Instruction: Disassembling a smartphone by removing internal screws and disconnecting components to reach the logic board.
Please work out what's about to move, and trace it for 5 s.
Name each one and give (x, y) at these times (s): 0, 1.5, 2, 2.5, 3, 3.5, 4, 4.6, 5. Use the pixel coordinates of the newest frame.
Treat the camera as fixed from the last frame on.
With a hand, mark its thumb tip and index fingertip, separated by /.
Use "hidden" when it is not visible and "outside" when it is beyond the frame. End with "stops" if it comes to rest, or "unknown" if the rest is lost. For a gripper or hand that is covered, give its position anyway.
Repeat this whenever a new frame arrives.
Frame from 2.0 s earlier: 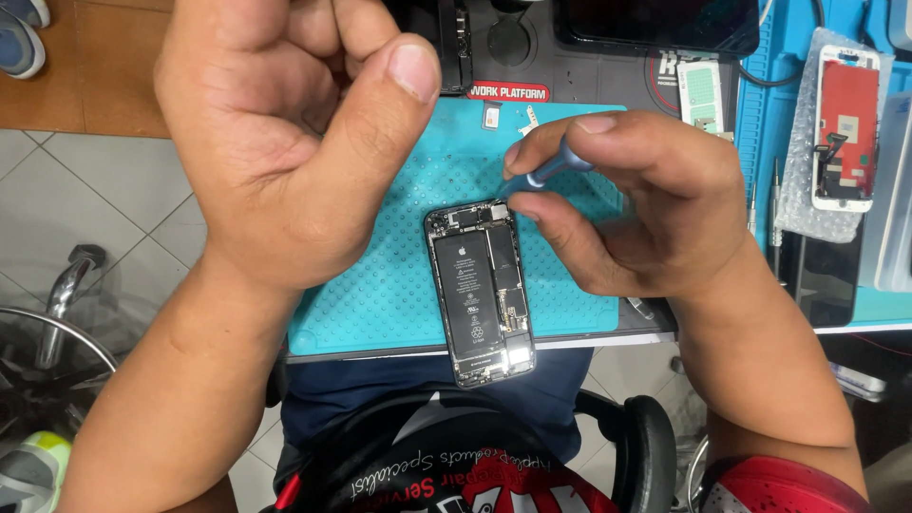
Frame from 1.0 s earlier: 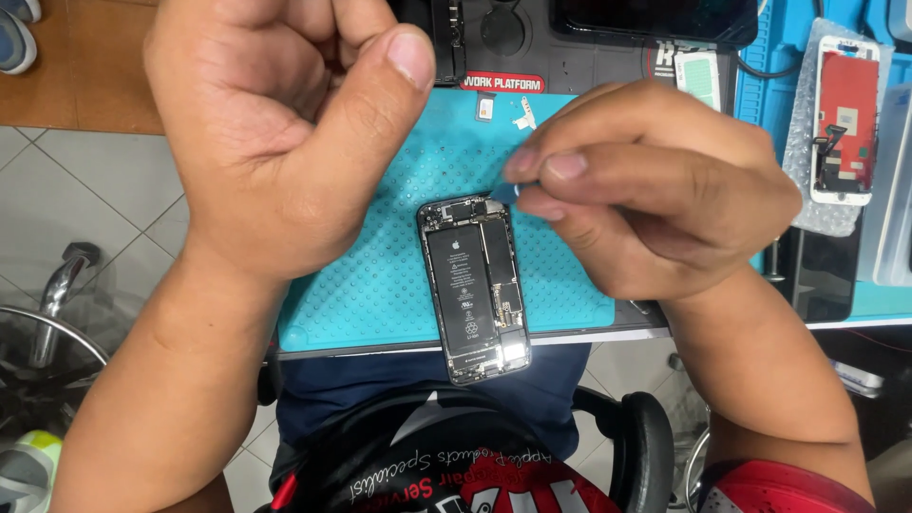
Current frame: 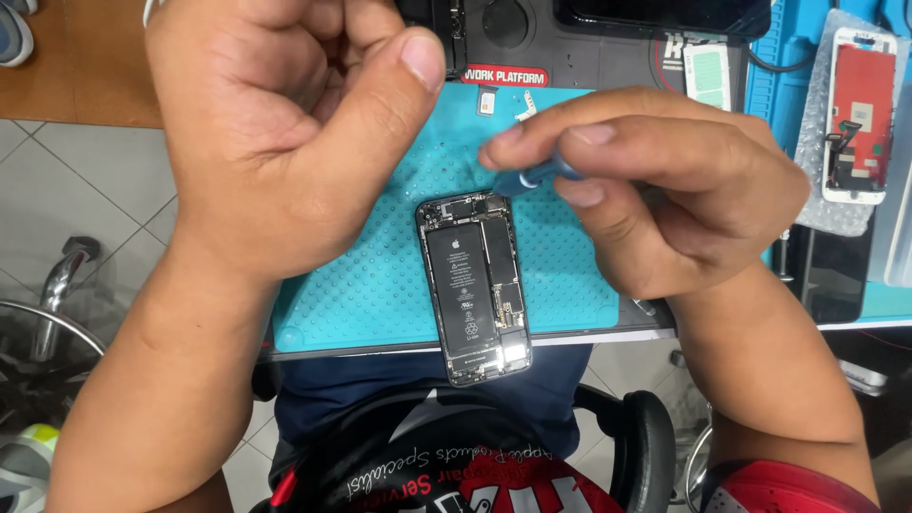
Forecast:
blue precision screwdriver: (524, 180) (551, 151) (561, 130) (553, 136) (512, 117) (515, 109) (386, 291) (353, 301) (356, 297)
flat metal pry tool: (642, 295) (642, 295) (642, 295) (642, 295) (642, 295) (662, 278) (703, 259) (547, 267) (529, 254)
left hand: (448, 48)/(447, 24) (451, 73)/(459, 67) (461, 95)/(471, 95) (509, 208)/(507, 163) (515, 169)/(474, 171) (515, 164)/(496, 158) (314, 269)/(352, 231) (316, 277)/(345, 231) (310, 277)/(345, 229)
right hand: (578, 163)/(576, 145) (535, 162)/(602, 114) (593, 111)/(637, 44) (586, 114)/(668, 58) outside (653, 304)/(645, 272) (615, 255)/(617, 235) (521, 252)/(521, 248) (523, 251)/(513, 243)

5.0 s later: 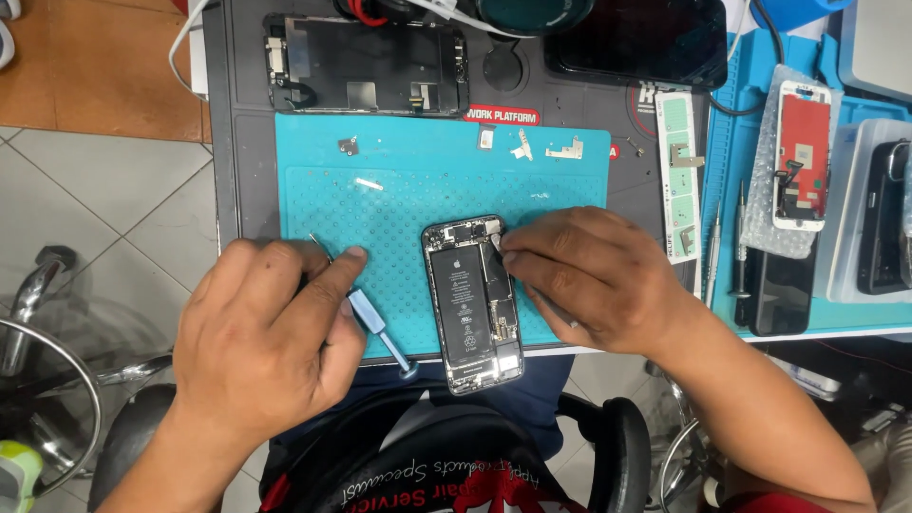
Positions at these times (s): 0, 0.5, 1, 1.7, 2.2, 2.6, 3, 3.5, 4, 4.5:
flat metal pry tool: (534, 282) (532, 282) (531, 281) (532, 282) (552, 264) (553, 255) (612, 243) (542, 247) (533, 230) (524, 249)
small square silver camera bracket: (492, 227) (492, 227) (492, 227) (499, 228) (519, 208) (519, 200) (517, 201) hidden hidden hidden
right hand: (520, 274)/(511, 266) (520, 275)/(512, 265) (519, 270)/(511, 259) (516, 268)/(511, 259) (533, 240)/(533, 243) (533, 240)/(540, 239) (578, 231)/(577, 232) (515, 247)/(508, 240) (506, 242)/(498, 235) (508, 250)/(497, 243)

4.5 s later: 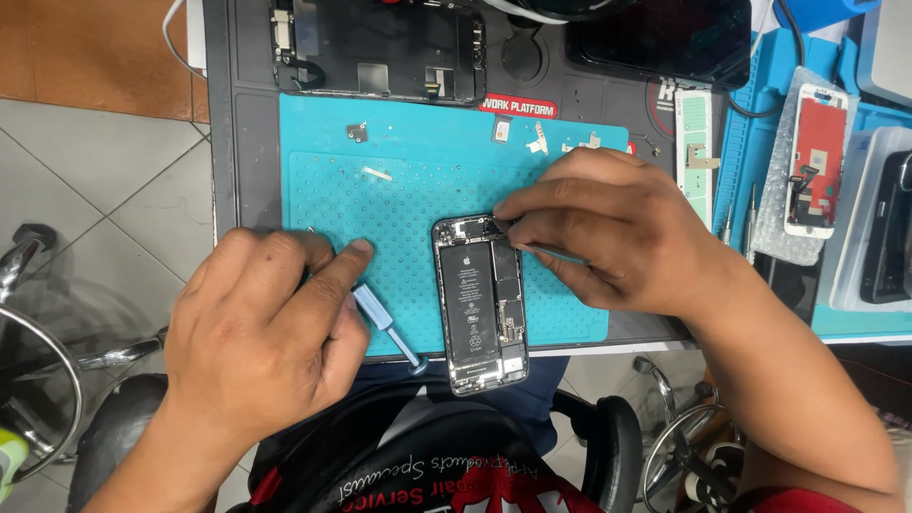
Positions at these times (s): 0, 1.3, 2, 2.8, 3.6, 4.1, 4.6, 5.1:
flat metal pry tool: (544, 248) (552, 241) (563, 197) (468, 196) (523, 188) (477, 207) (542, 181) (536, 189)
right hand: (528, 248)/(515, 239) (530, 244)/(518, 233) (565, 202)/(542, 209) (492, 205)/(504, 217) (517, 193)/(507, 187) (505, 199)/(531, 200) (545, 192)/(535, 183) (542, 201)/(529, 185)

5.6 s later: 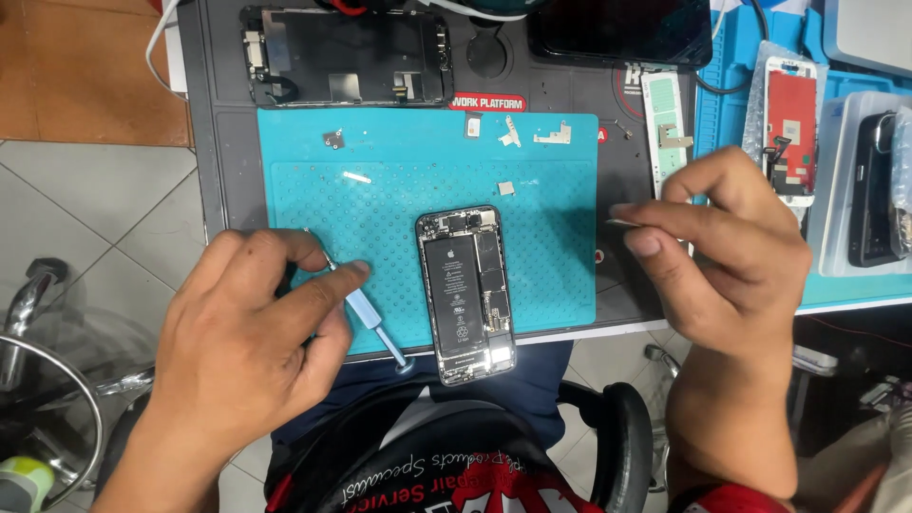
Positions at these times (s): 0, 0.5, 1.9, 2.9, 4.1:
blue precision screwdriver: (363, 308) (371, 310) (394, 326) (395, 313) (391, 315)
flat metal pry tool: (648, 228) (696, 256) (584, 245) (539, 241) (527, 254)
left hand: (329, 297)/(366, 271) (335, 308)/(363, 277) (379, 343)/(398, 312) (416, 354)/(420, 298) (418, 348)/(423, 298)
right hand: (636, 226)/(627, 208) (675, 246)/(688, 253) (561, 251)/(556, 242) (517, 252)/(517, 238) (519, 254)/(514, 249)

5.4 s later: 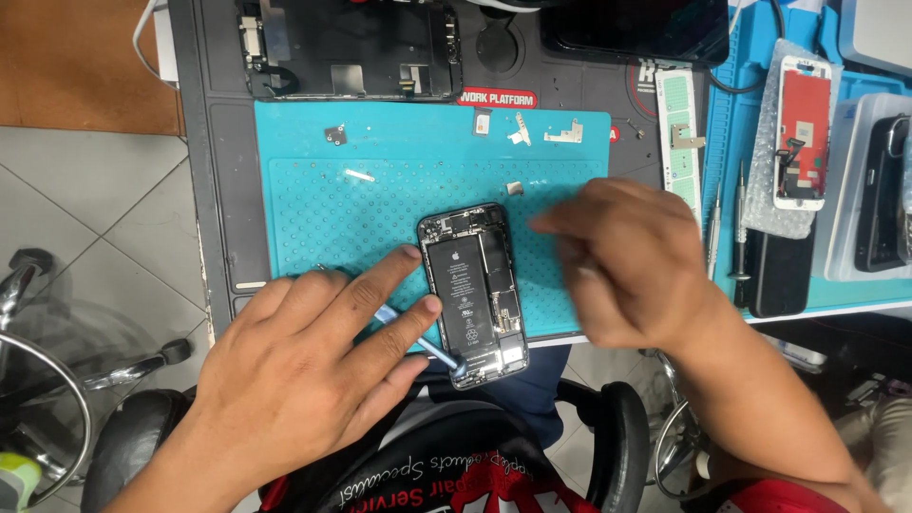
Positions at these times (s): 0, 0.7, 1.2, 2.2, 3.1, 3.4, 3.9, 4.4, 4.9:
flat metal pry tool: (584, 261) (653, 245) (711, 232) (509, 262) (518, 264) (516, 261) (513, 259) (508, 259) (504, 258)
left hand: (423, 357)/(428, 304) (423, 358)/(426, 306) (428, 357)/(431, 302) (432, 346)/(439, 288) (427, 340)/(441, 280) (426, 355)/(442, 292) (424, 357)/(440, 288) stops
right hand: (585, 243)/(543, 227) (574, 197)/(578, 214) (699, 226)/(612, 199) (527, 267)/(500, 252) (527, 269)/(502, 248) (526, 266)/(501, 246) (523, 269)/(506, 245) (521, 271)/(503, 250) (519, 272)/(499, 250)

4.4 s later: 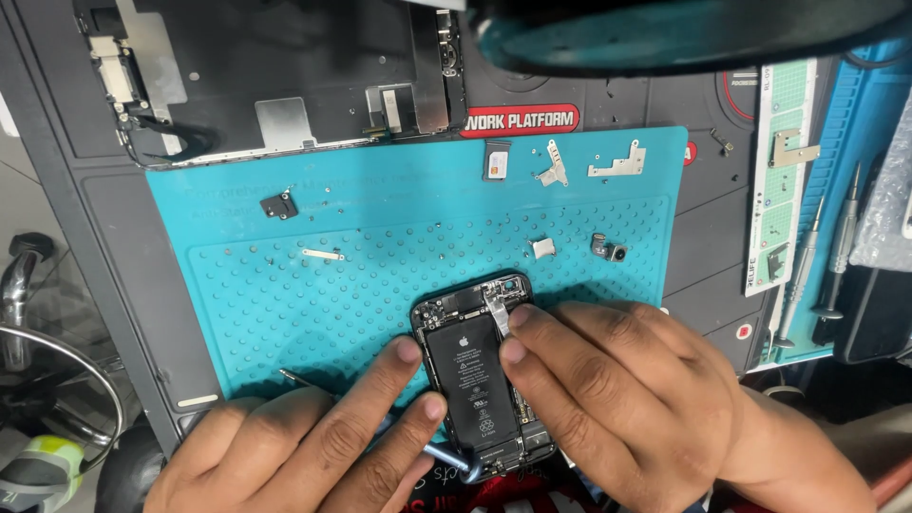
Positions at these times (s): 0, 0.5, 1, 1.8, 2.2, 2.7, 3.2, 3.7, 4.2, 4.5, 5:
flat metal pry tool: (527, 373) (522, 375) (529, 376) (598, 358) (600, 333) (544, 378) (543, 371) (554, 369) (616, 410) (737, 339) (694, 319)
left hand: (420, 457)/(439, 384) (418, 456)/(436, 385) (423, 452)/(435, 386) (420, 446)/(437, 384) (426, 445)/(434, 388) (418, 444)/(434, 384) (416, 448)/(437, 386) (422, 449)/(436, 387) (429, 451)/(436, 386) (409, 443)/(417, 416) (371, 450)/(412, 425)
right hand: (546, 399)/(520, 354) (542, 404)/(515, 356) (537, 392)/(521, 358) (563, 353)/(556, 329) (569, 335)/(570, 313) (532, 372)/(528, 357) (548, 377)/(537, 353) (544, 363)/(539, 353) (579, 401)/(586, 381) (715, 309)/(717, 304) (684, 438)/(690, 408)

